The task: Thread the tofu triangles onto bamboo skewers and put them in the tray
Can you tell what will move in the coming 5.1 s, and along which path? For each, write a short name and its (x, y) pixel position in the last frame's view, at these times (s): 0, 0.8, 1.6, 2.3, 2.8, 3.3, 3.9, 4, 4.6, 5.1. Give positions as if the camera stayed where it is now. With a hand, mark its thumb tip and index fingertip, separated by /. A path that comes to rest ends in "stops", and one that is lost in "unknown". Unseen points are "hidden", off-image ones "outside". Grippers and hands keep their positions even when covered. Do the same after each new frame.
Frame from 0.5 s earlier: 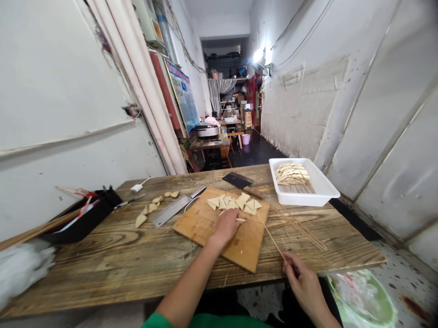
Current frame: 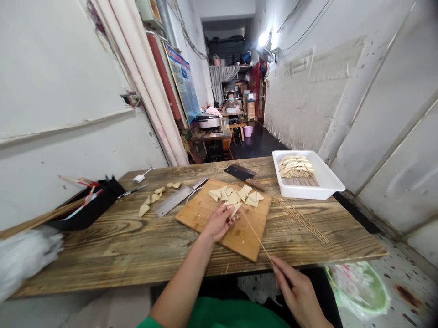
bamboo skewer: (257, 237) (253, 238) (253, 238) (251, 239) (255, 241) (258, 243) (261, 246) (262, 246) (267, 246) (265, 237)
tofu triangle: (235, 209) (236, 211) (237, 212) (238, 213) (247, 220) (254, 228) (260, 235) (262, 236) (273, 254) (270, 250)
left hand: (235, 208)/(236, 206) (234, 208)/(238, 209) (236, 209)/(239, 211) (237, 209)/(240, 212) (245, 215)/(250, 216) (251, 223)/(258, 225) (257, 232)/(265, 233) (258, 232)/(266, 233) (268, 243)/(273, 242) (233, 206)/(226, 203)
right hand: (276, 273)/(268, 258) (275, 275)/(265, 257) (275, 275)/(264, 258) (272, 276)/(262, 258) (269, 271)/(261, 256) (272, 279)/(264, 261) (273, 279)/(266, 263) (273, 280)/(267, 264) (273, 268)/(266, 271) (274, 265)/(267, 262)

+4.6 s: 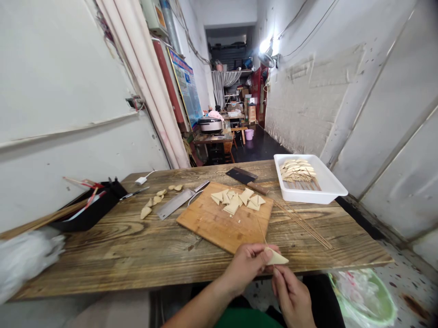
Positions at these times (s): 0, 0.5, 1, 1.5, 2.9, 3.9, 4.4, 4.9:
bamboo skewer: (270, 251) (267, 241) (265, 242) (255, 252) (257, 252) (258, 254) (259, 251) (259, 248)
tofu triangle: (276, 259) (273, 255) (270, 255) (263, 263) (266, 265) (266, 266) (266, 265) (266, 260)
tofu triangle: (233, 206) (233, 206) (227, 210) (233, 227) (241, 224) (246, 228) (250, 231) (251, 228)
left hand: (271, 248)/(276, 247) (235, 209)/(228, 206) (229, 212)/(229, 210) (239, 233)/(241, 231) (240, 221)/(242, 219) (247, 227)/(248, 226) (251, 230)/(253, 230) (249, 223)/(254, 227)
right hand: (275, 273)/(268, 276) (276, 271)/(269, 267) (275, 268)/(267, 267) (271, 277)/(262, 272) (271, 280)/(263, 277) (271, 279)/(263, 279) (271, 278)/(265, 283) (271, 275)/(263, 273)

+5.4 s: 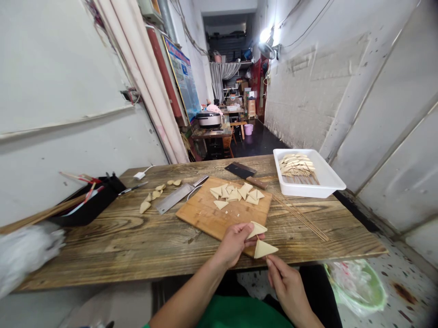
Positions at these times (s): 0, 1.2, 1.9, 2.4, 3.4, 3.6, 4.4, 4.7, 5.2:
tofu triangle: (264, 249) (252, 232) (249, 230) (254, 236) (255, 241) stops
tofu triangle: (257, 229) (246, 223) (244, 222) (247, 226) (248, 229) (248, 230) (249, 231) stops
tofu triangle: (220, 204) (223, 205) (230, 207) (220, 200) (232, 208) (232, 208) (232, 210) stops
left hand: (255, 224)/(262, 229) (225, 206)/(219, 202) (230, 210)/(233, 203) (222, 202)/(224, 198) (230, 208)/(233, 208) stops
right hand: (269, 263)/(260, 261) (268, 256)/(262, 258) (264, 253)/(261, 260) (270, 264)/(263, 255) (271, 265)/(261, 255) (271, 266)/(261, 256) (272, 268)/(263, 256) stops

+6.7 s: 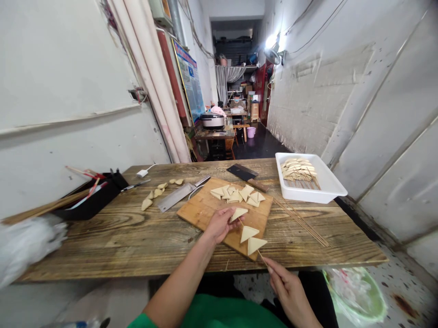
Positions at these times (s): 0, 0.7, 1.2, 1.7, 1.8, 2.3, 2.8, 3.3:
bamboo skewer: (253, 241) (254, 241) (254, 241) (254, 239) (254, 236) (305, 174) (300, 172) hidden
tofu triangle: (255, 244) (255, 244) (255, 243) (255, 242) (255, 239) (304, 172) (298, 171) hidden
tofu triangle: (248, 232) (249, 233) (248, 232) (248, 230) (249, 228) (298, 166) (295, 166) hidden
tofu triangle: (238, 213) (241, 216) (242, 219) (246, 220) (245, 218) (294, 159) (292, 162) hidden
left hand: (236, 209)/(241, 209) (239, 211)/(244, 214) (241, 214)/(245, 216) (243, 215)/(248, 218) (238, 211)/(247, 215) (234, 219)/(234, 215) (236, 221)/(236, 218) (245, 200)/(246, 191)
right hand: (268, 270)/(260, 259) (269, 270)/(261, 259) (268, 270)/(260, 258) (267, 267)/(259, 256) (269, 265)/(261, 254) (315, 190)/(311, 191) (306, 168)/(310, 167) (307, 226)/(305, 229)

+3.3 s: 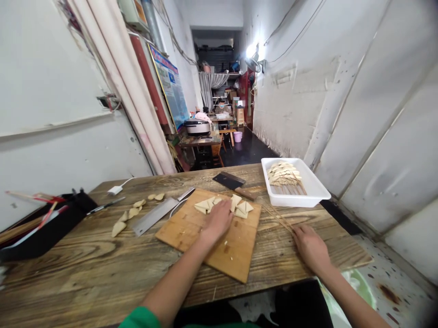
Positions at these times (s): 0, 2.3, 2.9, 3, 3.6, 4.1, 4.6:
bamboo skewer: (285, 224) (246, 260) (229, 271) (229, 270) (230, 270) (230, 269) (231, 266)
left hand: (232, 213)/(232, 203) (214, 224)/(216, 225) (211, 232)/(215, 230) (210, 232)/(214, 230) (211, 231)/(214, 231) (212, 232)/(212, 232) (216, 235)/(218, 233)
right hand: (295, 235)/(295, 238) (262, 301)/(256, 284) (245, 313)/(236, 292) stops

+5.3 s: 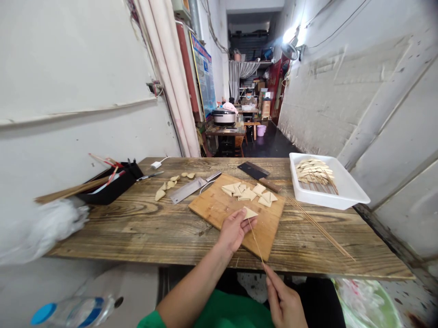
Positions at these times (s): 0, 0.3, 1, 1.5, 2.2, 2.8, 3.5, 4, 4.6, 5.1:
bamboo skewer: (256, 241) (258, 242) (260, 242) (262, 242) (270, 235) (270, 236) (267, 239) (267, 240) (266, 240) (258, 245)
tofu triangle: (250, 213) (253, 215) (257, 218) (260, 223) (267, 232) (268, 234) (265, 236) (265, 237) (265, 238) (257, 242)
tofu triangle: hidden hidden hidden hidden hidden (233, 191) (232, 202) (236, 206) (242, 203) (243, 204)
left hand: (246, 211)/(248, 210) (249, 212)/(251, 212) (252, 216)/(254, 215) (257, 219)/(259, 220) (253, 209)/(251, 203) (234, 192)/(236, 195) (240, 210)/(239, 199) (237, 209)/(241, 198) (242, 205)/(239, 194) (240, 204)/(240, 204)
right hand: (270, 284)/(260, 263) (270, 284)/(260, 262) (270, 282)/(262, 261) (269, 277)/(263, 257) (275, 263)/(269, 249) (277, 264)/(271, 253) (274, 266)/(267, 255) (275, 268)/(266, 256) (275, 268)/(266, 257) (268, 275)/(260, 262)

